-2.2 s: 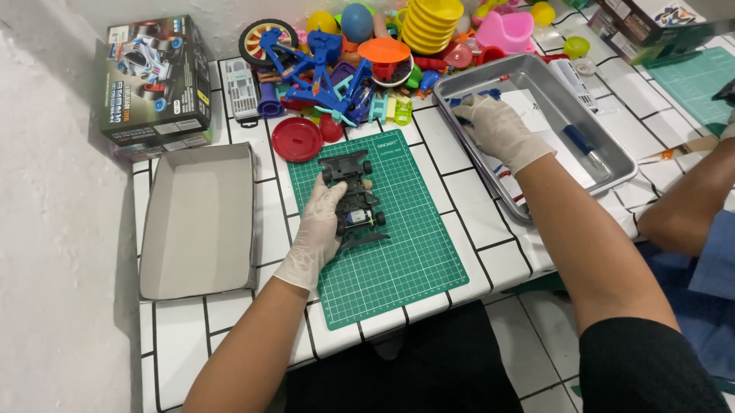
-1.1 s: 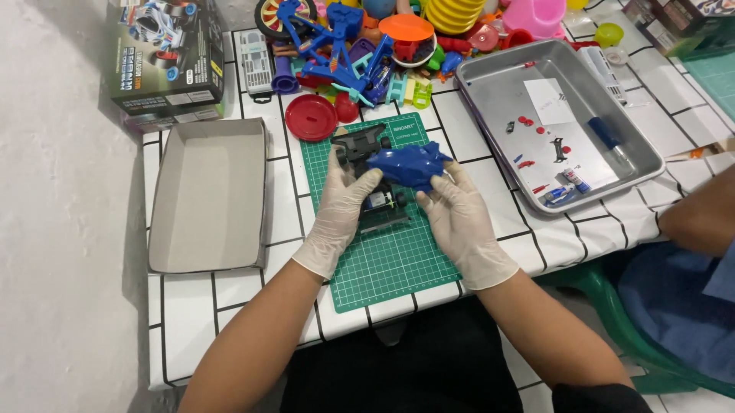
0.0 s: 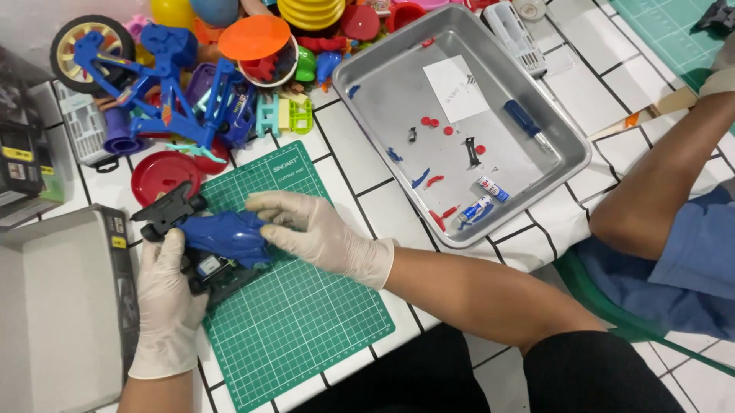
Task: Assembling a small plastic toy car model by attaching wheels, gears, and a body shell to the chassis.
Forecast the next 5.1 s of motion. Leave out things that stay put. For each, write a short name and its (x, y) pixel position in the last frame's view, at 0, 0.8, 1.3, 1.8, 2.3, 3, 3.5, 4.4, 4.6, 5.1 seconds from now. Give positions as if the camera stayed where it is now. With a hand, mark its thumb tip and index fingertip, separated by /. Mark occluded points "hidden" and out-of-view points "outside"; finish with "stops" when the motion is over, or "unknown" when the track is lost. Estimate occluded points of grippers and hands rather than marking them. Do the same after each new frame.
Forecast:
black toy car chassis: (200, 255) (175, 231) (162, 237) (147, 235) (146, 244) (153, 249) (160, 246) (199, 257) (202, 254) (198, 259)
blue car body shell: (226, 235) (216, 256) (212, 268) (202, 277) (197, 284) (196, 268) (196, 263) (195, 252) stops
left hand: (181, 212)/(173, 213) (166, 229)/(167, 214) (158, 232)/(145, 217) (145, 242)/(126, 209) (130, 252)/(117, 214) (159, 261)/(122, 214) (202, 258)/(138, 214) (185, 231)/(181, 200) (183, 235)/(183, 207) (177, 234)/(175, 200)
right hand: (256, 234)/(246, 201) (256, 275)/(241, 247) (256, 293)/(235, 236) (239, 307)/(208, 261) (240, 309)/(206, 266) (236, 295)/(214, 256) (233, 292)/(207, 260) (226, 309)/(193, 259) (231, 301)/(202, 267) (236, 287)/(212, 264)

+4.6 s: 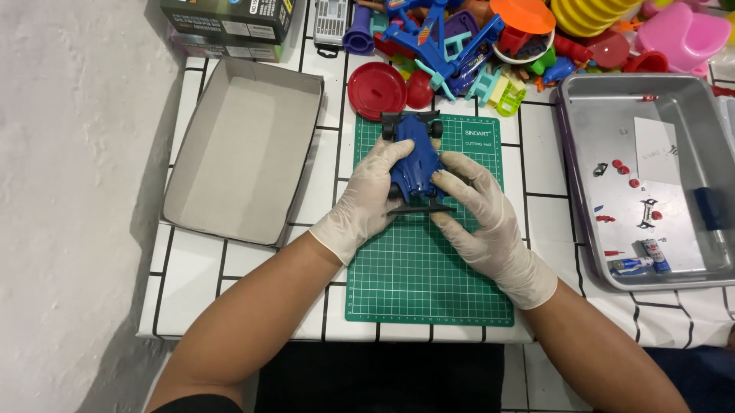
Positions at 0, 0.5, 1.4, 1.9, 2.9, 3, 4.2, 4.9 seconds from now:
black toy car chassis: (417, 164) (415, 166) (417, 161) (416, 163) (430, 156) (429, 154) (433, 166) (428, 160)
blue car body shell: (417, 159) (416, 161) (418, 157) (417, 158) (432, 158) (430, 157) (434, 174) (429, 162)
left hand: (413, 140)/(400, 120) (429, 135)/(408, 111) (443, 154)/(422, 130) (449, 155)/(411, 132) (446, 153)/(438, 116) (431, 137)/(440, 121) (433, 167)/(439, 136) (460, 177)/(448, 148)
right hand: (429, 213)/(435, 172) (437, 205)/(435, 175) (435, 199)/(434, 170) (436, 198)/(434, 168) (442, 194)/(457, 161) (441, 194)/(456, 161) (445, 202)/(453, 176) (437, 205)/(450, 171)

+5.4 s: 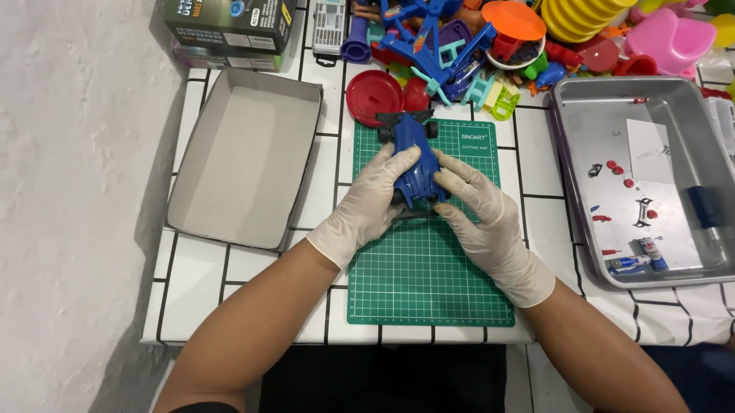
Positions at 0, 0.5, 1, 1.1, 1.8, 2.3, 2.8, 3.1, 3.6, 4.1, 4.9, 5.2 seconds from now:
black toy car chassis: (413, 166) (414, 166) (412, 167) (409, 166) (414, 170) (416, 169) (420, 178) (421, 183) (418, 191) (416, 186) (423, 188) (423, 190)
blue car body shell: (415, 161) (414, 158) (414, 163) (409, 161) (415, 166) (419, 163) (421, 173) (423, 175) (421, 184) (418, 179) (425, 180) (426, 182)
small black body clip: (595, 170) (595, 170) (595, 170) (595, 170) hidden hidden (441, 237) hidden hidden hidden hidden hidden
left hand: (431, 139)/(408, 129) (445, 165)/(419, 135) (437, 175)/(423, 148) (435, 177)/(420, 149) (436, 174)/(416, 149) (438, 171)/(418, 150) (444, 177)/(421, 160) (446, 180)/(424, 165) (453, 187)/(429, 175) (453, 181)/(424, 171) (451, 182)/(433, 173) (453, 183)/(437, 174)
right hand: (430, 206)/(433, 170) (432, 201)/(436, 168) (432, 211)/(448, 162) (489, 190)/(496, 163) (589, 175)/(581, 167) (587, 173)/(588, 160) (441, 247)/(443, 244) (431, 230)/(434, 230) (438, 218)/(430, 225) (429, 218)/(438, 202) (444, 213)/(448, 197) (448, 207)/(445, 199)

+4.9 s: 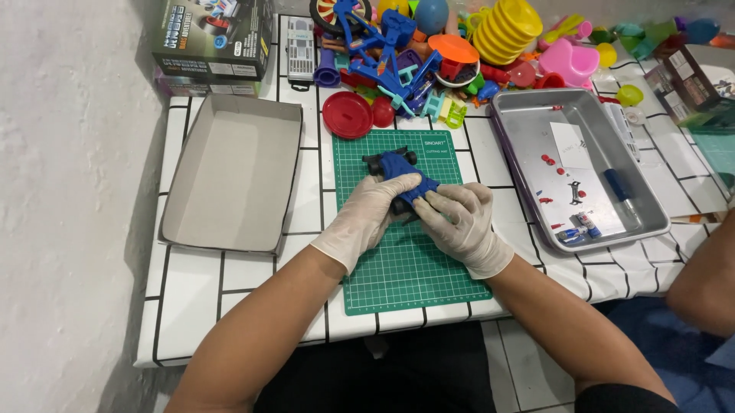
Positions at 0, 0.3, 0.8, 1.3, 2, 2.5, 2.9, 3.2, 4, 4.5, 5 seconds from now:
black toy car chassis: (402, 184) (404, 183) (401, 177) (411, 166) (401, 188) (419, 188) (423, 195) (424, 199) stops
blue car body shell: (403, 178) (404, 179) (402, 173) (412, 162) (402, 186) (420, 184) (425, 191) (426, 194) stops
small red roller: (560, 171) (560, 171) (560, 171) (560, 171) (560, 171) (541, 163) (518, 153) (455, 156) stops
left hand: (426, 174)/(408, 173) (428, 174)/(412, 173) (423, 166)/(402, 163) (429, 180)/(404, 149) (428, 212)/(403, 173) (447, 195)/(430, 176) (458, 203)/(441, 182) (457, 212)/(443, 185) (451, 217)/(444, 185) (444, 219)/(439, 185) (440, 221)/(435, 186)
right hand: (423, 202)/(425, 188) (428, 192)/(425, 185) (429, 200)/(432, 202) (409, 223)/(421, 216) (432, 226)/(442, 193) (564, 172)/(562, 163) (512, 160)/(515, 142) (450, 164)/(451, 145) (451, 161)/(451, 144) (457, 160)/(461, 145) (454, 162)/(457, 146)

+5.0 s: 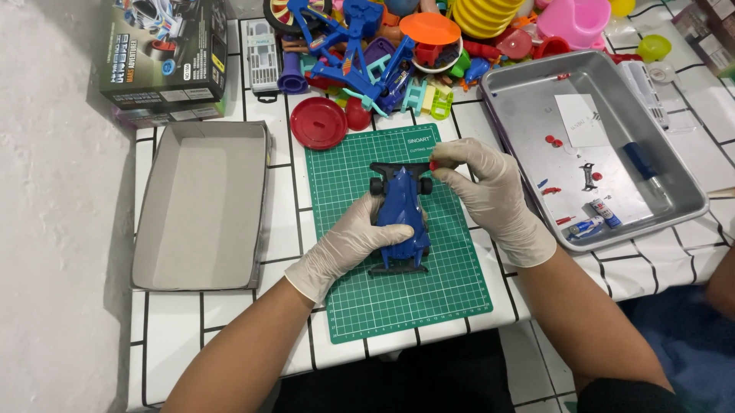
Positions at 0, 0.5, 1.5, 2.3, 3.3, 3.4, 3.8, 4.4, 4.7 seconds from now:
left hand: (420, 239)/(416, 196) (426, 241)/(422, 195) (422, 244)/(422, 195) (423, 244)/(422, 195) (425, 242)/(421, 193) (421, 237)/(417, 192) (413, 224)/(417, 198) (415, 226)/(415, 192) (435, 244)/(422, 198)
right hand: (429, 171)/(430, 153) (428, 173)/(428, 158) (431, 177)/(432, 161) (434, 176)/(435, 160) (453, 169)/(461, 139) (537, 145)/(537, 127) (590, 152)/(581, 151) (581, 149)/(576, 152) (471, 173)/(477, 170)

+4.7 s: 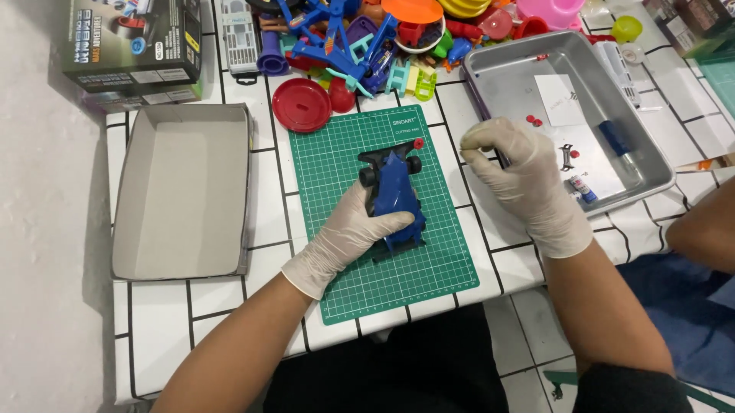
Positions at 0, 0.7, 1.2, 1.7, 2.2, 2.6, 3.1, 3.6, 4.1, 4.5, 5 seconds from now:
black toy car chassis: (393, 201) (394, 197) (391, 197) (390, 195) (394, 195) (392, 192) (385, 203) (387, 202) (399, 214) (408, 220) (410, 216)
blue car body shell: (397, 201) (400, 201) (398, 201) (397, 201) (400, 199) (398, 197) (388, 200) (389, 199) (400, 210) (411, 220) (417, 225)
small red roller: (418, 143) (422, 148) (422, 147) (422, 148) (421, 147) (416, 144) (406, 136) (409, 138) (429, 154) (440, 165) (447, 174)
tiny metal screw: hidden (428, 143) (426, 142) hidden hidden hidden hidden hidden (426, 204) (459, 183) (453, 173)
left hand: (423, 222)/(409, 178) (426, 225)/(409, 171) (424, 221)/(406, 153) (423, 222)/(405, 147) (427, 223)/(405, 161) (424, 218)/(402, 166) (420, 207)/(411, 173) (412, 205)/(407, 182) (425, 231)/(421, 197) (435, 247)/(431, 200) (443, 254)/(437, 191)
right hand: (457, 152)/(463, 149) (433, 143)/(433, 147) (425, 144)/(428, 148) (431, 141)/(428, 151) (423, 144)/(425, 143) (417, 144)/(421, 141) (430, 166)/(434, 165) (426, 186)/(425, 182) (426, 211)/(426, 203) (456, 184)/(463, 177) (451, 173)/(456, 170)

